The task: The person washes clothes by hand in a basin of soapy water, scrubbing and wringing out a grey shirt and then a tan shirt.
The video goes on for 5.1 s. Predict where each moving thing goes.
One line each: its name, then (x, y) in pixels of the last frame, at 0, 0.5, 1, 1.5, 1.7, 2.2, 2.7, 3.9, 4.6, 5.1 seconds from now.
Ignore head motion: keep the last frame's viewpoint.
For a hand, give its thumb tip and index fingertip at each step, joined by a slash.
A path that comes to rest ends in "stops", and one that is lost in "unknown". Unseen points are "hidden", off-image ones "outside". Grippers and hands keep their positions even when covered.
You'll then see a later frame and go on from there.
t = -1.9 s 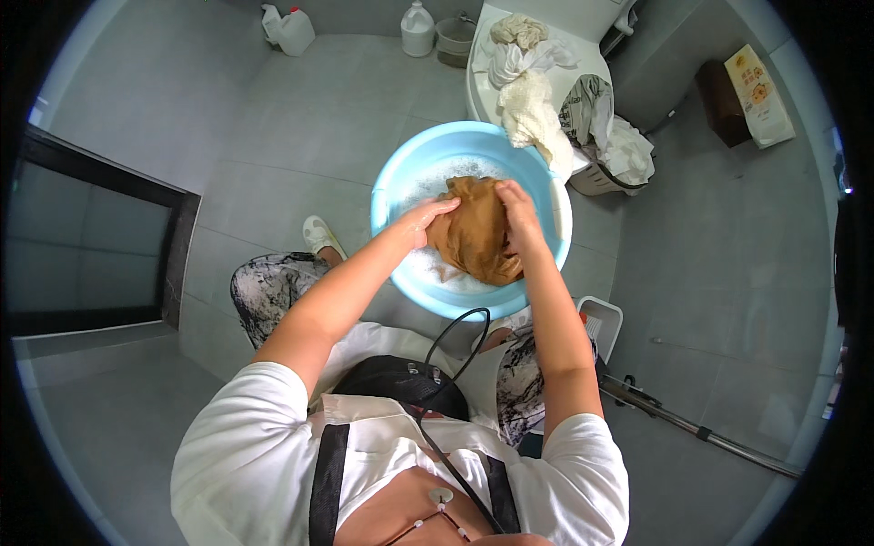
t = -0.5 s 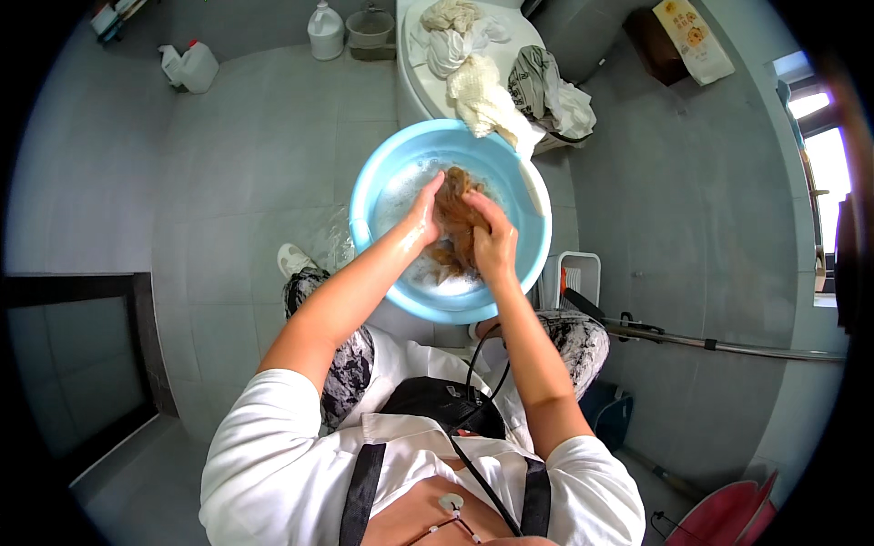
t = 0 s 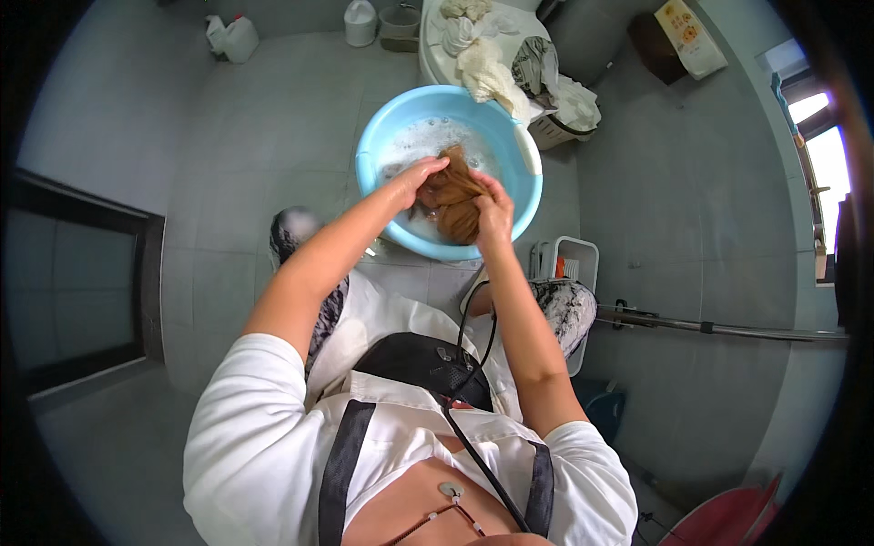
tan shirt: (453, 195) (476, 173) (454, 186) (449, 169) (438, 160) (447, 172) (446, 183) (452, 176) (441, 201) (446, 162)
left hand: (448, 159)/(451, 166) (458, 129)/(466, 130) (424, 147)/(430, 153) (432, 121)/(449, 129) (440, 104)/(453, 111) (437, 130)/(445, 134) (407, 131)/(415, 137) (443, 142)/(458, 146) (417, 140)/(418, 146) (433, 115)/(449, 124)
right hand: (476, 200)/(471, 174) (515, 156)/(508, 131) (452, 189)/(470, 144) (446, 153)/(454, 128) (429, 169)/(437, 146) (457, 132)/(459, 138) (461, 176)/(451, 154) (458, 142)/(460, 141) (468, 197)/(460, 187) (447, 168)/(443, 140)

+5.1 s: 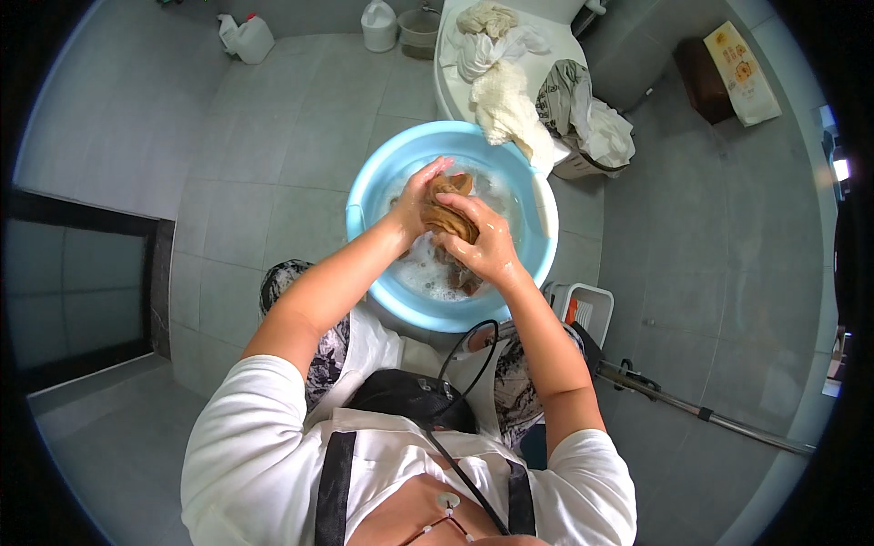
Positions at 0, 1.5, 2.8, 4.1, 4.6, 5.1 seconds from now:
tan shirt: (449, 218) (495, 201) (452, 263) (463, 236) (461, 228) (468, 263)
left hand: (441, 158)/(460, 167) (404, 144)/(434, 142) (421, 225)/(422, 210) (453, 204)/(461, 202) (439, 220)/(444, 186) (434, 226)/(442, 188)
right hand: (447, 232)/(444, 199) (538, 217)/(528, 186) (471, 238)/(479, 235) (479, 191)/(483, 190) (473, 219)/(468, 193) (479, 228)/(477, 221)

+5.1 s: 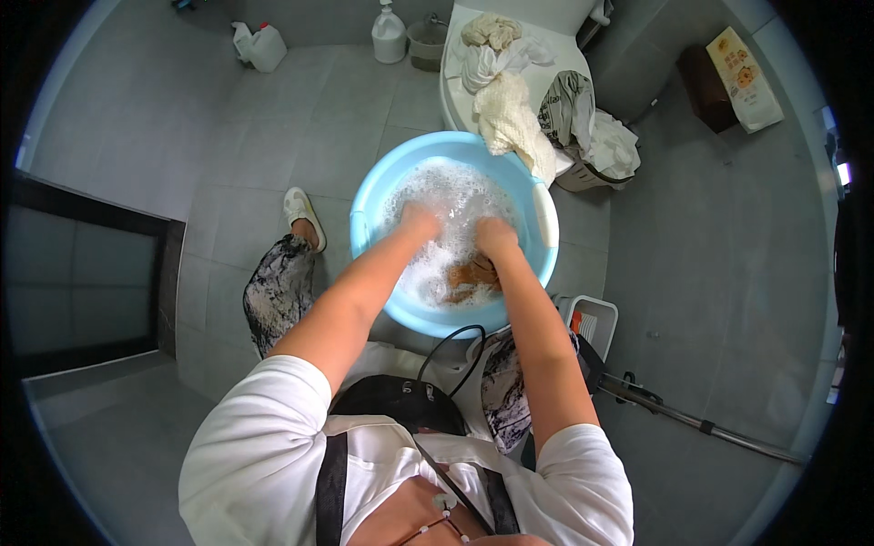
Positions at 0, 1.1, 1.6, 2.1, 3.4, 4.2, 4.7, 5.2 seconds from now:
tan shirt: (470, 270) (454, 206) (467, 225) (464, 226) (461, 233) (475, 223) (449, 221) (478, 222)
left hand: (437, 233)/(446, 196) (446, 153)/(481, 168) (458, 193)/(461, 194) (437, 220)/(437, 204) (414, 228)/(443, 209) (431, 189)/(442, 193) (448, 197)/(462, 200) (454, 199)/(452, 186)
right hand: (481, 236)/(480, 229) (445, 234)/(457, 213) (493, 186)/(493, 188) (477, 226)/(478, 201) (490, 237)/(489, 211) (481, 222)/(491, 182) (436, 248)/(452, 220) (514, 200)/(517, 202)

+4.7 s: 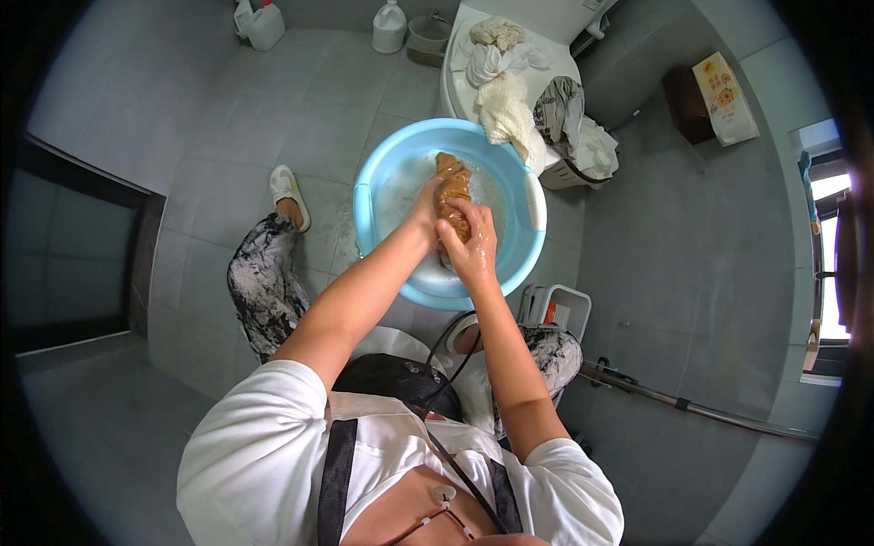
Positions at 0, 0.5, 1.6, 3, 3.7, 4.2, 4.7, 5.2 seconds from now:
tan shirt: (452, 202) (473, 208) (457, 213) (455, 244) (481, 203) (471, 196) (471, 192) (482, 208)
left hand: (450, 180)/(463, 184) (453, 183)/(451, 172) (435, 167)/(464, 171) (427, 220)/(438, 208) (431, 173)/(451, 174) (431, 139)/(459, 152) (472, 157)/(494, 166) (482, 169)/(482, 178)
right hand: (440, 225)/(456, 201) (509, 190)/(510, 192) (472, 211)/(473, 190) (473, 230)/(474, 223) (515, 210)/(516, 174) (491, 200)/(500, 171) (459, 216)/(467, 206) (501, 181)/(500, 190)

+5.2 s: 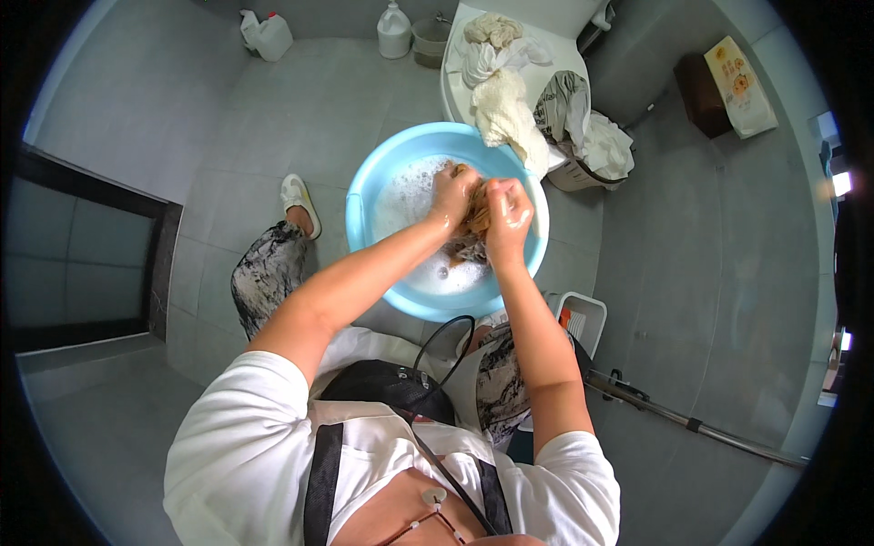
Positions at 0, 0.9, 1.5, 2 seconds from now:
tan shirt: (474, 214) (479, 233) (472, 198) (467, 199)
left hand: (474, 173)/(475, 183) (461, 211)/(482, 195) (450, 162)/(450, 140) (415, 194)/(413, 167)
right hand: (491, 185)/(491, 195) (513, 199)/(519, 184) (479, 218)/(481, 199) (505, 203)/(516, 175)

